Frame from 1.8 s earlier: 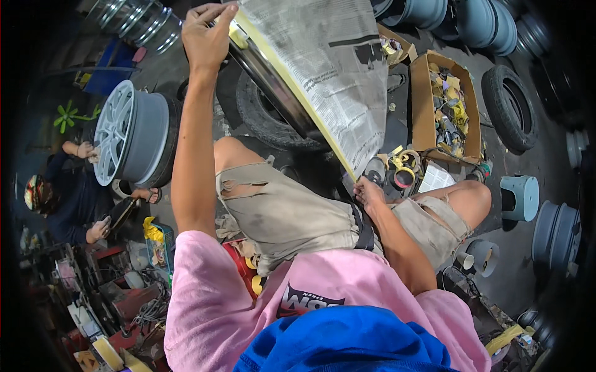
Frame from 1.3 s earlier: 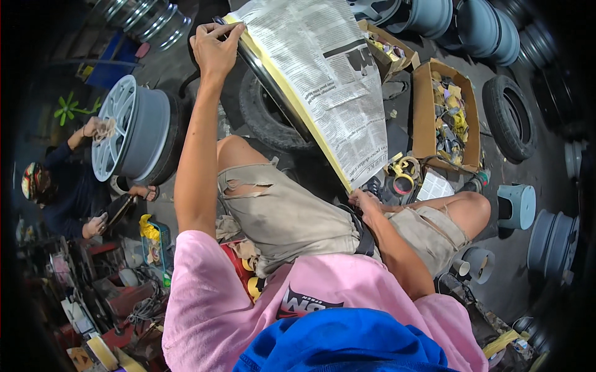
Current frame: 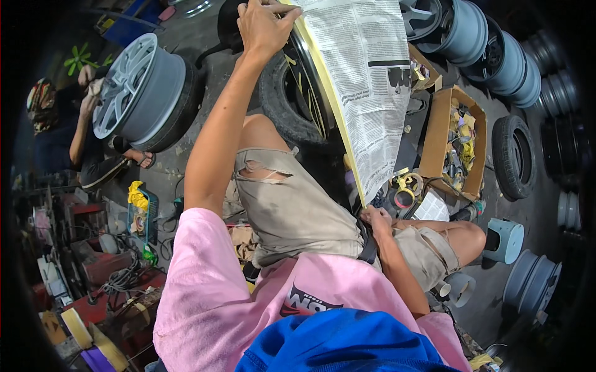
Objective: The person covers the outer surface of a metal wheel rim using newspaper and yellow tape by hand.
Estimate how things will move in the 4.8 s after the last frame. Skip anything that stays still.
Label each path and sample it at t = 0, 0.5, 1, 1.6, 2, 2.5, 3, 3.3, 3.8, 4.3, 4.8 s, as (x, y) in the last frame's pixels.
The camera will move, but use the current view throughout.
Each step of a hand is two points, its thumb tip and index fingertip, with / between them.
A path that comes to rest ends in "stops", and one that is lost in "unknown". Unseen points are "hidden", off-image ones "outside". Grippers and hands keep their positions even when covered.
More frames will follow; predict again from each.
black metal wheel rim with yellow masking: (328, 74) (318, 75) (321, 70) (329, 59) (330, 62) (335, 69) (333, 60) (328, 59) (331, 66) (325, 60) (336, 72)
newspaper sheet edged with yellow tape: (363, 88) (355, 92) (357, 89) (360, 81) (366, 77) (368, 76) (366, 59) (357, 59) (366, 63) (380, 71) (416, 74)
left hand: (296, 13)/(289, 9) (287, 13)/(263, 15) (288, 14)/(283, 18) outside/(299, 6) outside/(297, 4) outside outside outside outside outside outside
right hand: (365, 207)/(370, 212) (356, 207)/(360, 212) (412, 149)/(415, 153) (403, 50)/(395, 58) (406, 49)/(406, 53) (400, 20)/(404, 32) outside/(389, 8) outside/(410, 5) (362, 148)/(351, 154) (414, 190)/(415, 181) (501, 181)/(482, 166)

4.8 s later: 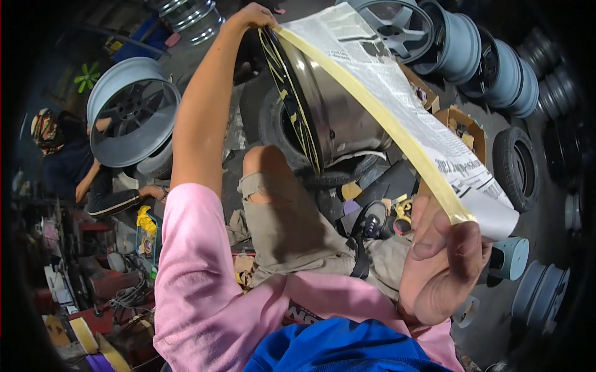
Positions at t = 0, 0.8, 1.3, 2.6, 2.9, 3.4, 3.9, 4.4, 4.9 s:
black metal wheel rim with yellow masking: (326, 104) (310, 97) (310, 96) (319, 91) (321, 92) (318, 95) (314, 87) (325, 95) (324, 99)
newspaper sheet edged with yellow tape: (396, 107) (350, 122) (346, 103) (336, 98) (338, 97) (334, 99) (326, 92) (335, 100) (327, 100)
left hand: (274, 26)/(275, 24) (255, 23)/(258, 23) (261, 22)/(262, 21) (339, 26)/(336, 21) (344, 29)/(341, 21) (339, 23)/(329, 13) (336, 22)/(322, 10) (341, 21)/(340, 22) (349, 15)/outside
right hand: (463, 228)/(444, 214) (357, 224)/(354, 225) (334, 187)/(331, 193) (325, 181)/(327, 189) (329, 167)/(335, 161) (320, 170)/(319, 171) (315, 169)/(324, 175) (329, 190)/(338, 191) (441, 248)/(441, 249)

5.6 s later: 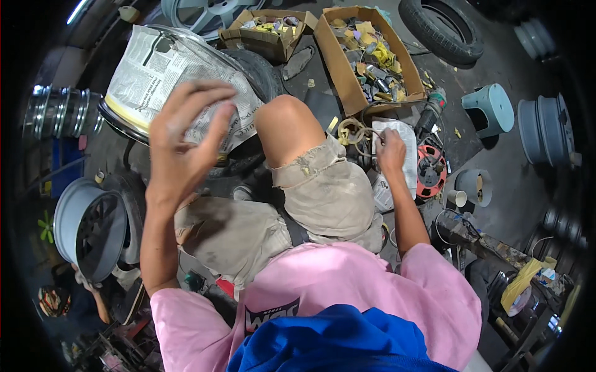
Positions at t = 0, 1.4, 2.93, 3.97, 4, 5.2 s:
thin yellow masking tape roll: (370, 142) (233, 182) (77, 91) (111, 72) (111, 71) (106, 90)
short strip of yellow tape: hidden (270, 143) (84, 84) (126, 64) (127, 63) (109, 61)
left hand: (226, 109)/(231, 94) (273, 180)/(270, 173) (77, 85)/(80, 76) (119, 83)/(117, 73) (119, 83)/(117, 73) (106, 55)/(114, 68)
right hand: (377, 138)/(382, 135) (286, 111)/(291, 97) (75, 77)/(75, 61) (127, 61)/(131, 45) (128, 62)/(132, 45) (105, 55)/(110, 50)

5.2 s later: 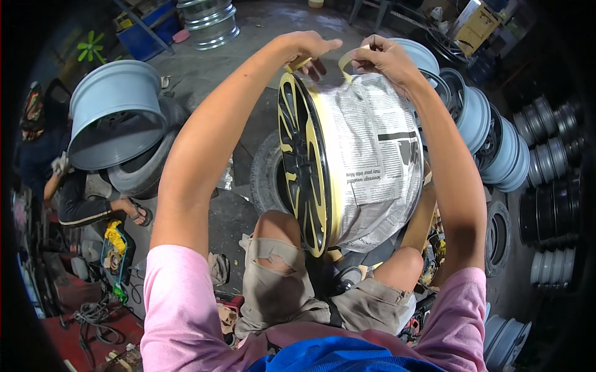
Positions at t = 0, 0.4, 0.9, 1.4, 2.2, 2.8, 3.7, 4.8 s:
black metal wheel rim with yellow masking: (340, 163) (340, 163) (340, 163) (340, 163) (339, 164) (335, 162) (331, 156) (342, 180)
newspaper sheet edged with yellow tape: (374, 160) (374, 160) (374, 160) (374, 160) (374, 160) (374, 160) (374, 160) (356, 199)
thin yellow masking tape roll: (298, 64) (324, 39) (283, 67) hidden hidden (257, 89) (283, 126) hidden
short strip of yellow tape: (346, 60) (340, 50) (335, 69) (342, 79) hidden hidden hidden hidden
left hand: (344, 45)/(323, 57) (341, 58)/(334, 49) (326, 67)/(321, 62) (323, 85)/(318, 72) (311, 75)/(295, 66) (304, 75)/(284, 73) (286, 94)/(297, 107) (273, 84)/(301, 103)
right hand: (354, 52)/(358, 53) (354, 42)/(357, 43) (347, 68)/(360, 67) (347, 78)/(356, 75) (365, 80)/(356, 73) (425, 114)/(425, 103) (411, 209)/(406, 210) (422, 217)/(402, 222)

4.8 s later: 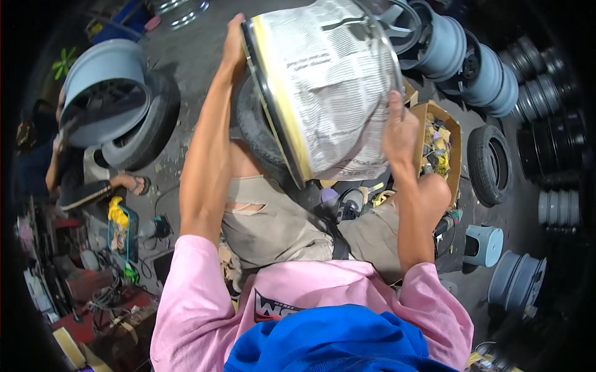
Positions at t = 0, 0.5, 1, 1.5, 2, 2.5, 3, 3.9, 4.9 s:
black metal wheel rim with yellow masking: (319, 91) (297, 82) (294, 80) (309, 84) stops
newspaper sheet edged with yellow tape: (328, 91) (307, 80) (312, 80) (320, 81) stops
thin yellow masking tape roll: hidden hidden hidden (283, 70) (340, 175) (325, 181) (304, 186) (255, 151) (268, 141)
short strip of yellow tape: hidden hidden hidden hidden hidden (348, 180) (351, 188) (310, 155) (317, 138)
left hand: (237, 16)/(264, 27) (236, 17)/(263, 21) (245, 30)/(262, 33) (286, 83)/(273, 21) (342, 179)/(365, 126) (325, 194)/(346, 162) (321, 191)/(312, 195) (284, 158)/(258, 133) (302, 147)/(285, 137)
right hand: (395, 91)/(382, 111) (350, 38)/(353, 55) (330, 133)/(334, 130) (345, 148)/(348, 143) (358, 177)/(362, 158) (365, 179)/(368, 178) (377, 192)/(382, 192) (320, 152)/(335, 153) (326, 134)/(339, 133)

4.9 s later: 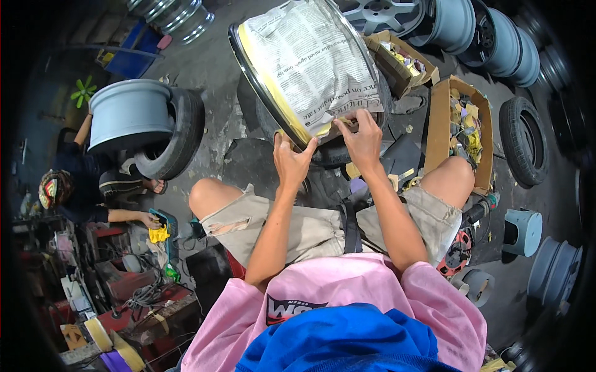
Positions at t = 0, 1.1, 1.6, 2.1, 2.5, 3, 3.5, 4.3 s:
thin yellow masking tape roll: (282, 137) (316, 161) (454, 203) hidden hidden hidden hidden hidden
short strip of yellow tape: (330, 127) (342, 124) hidden hidden hidden hidden hidden hidden
left hand: (316, 138)/(299, 130) (317, 172)/(309, 137) (249, 288)/(242, 293) (278, 292)/(277, 296) (292, 310)/(302, 315) (325, 310)/(327, 304) (332, 310)/(333, 301) (297, 328)/(302, 313)
right hand: (338, 122)/(351, 120) (315, 193)/(317, 178) (446, 208)/(450, 208) (425, 231)/(427, 227) (479, 177)/(479, 172) (424, 113)/(421, 110) (309, 251)/(307, 246) (288, 267)/(284, 259)

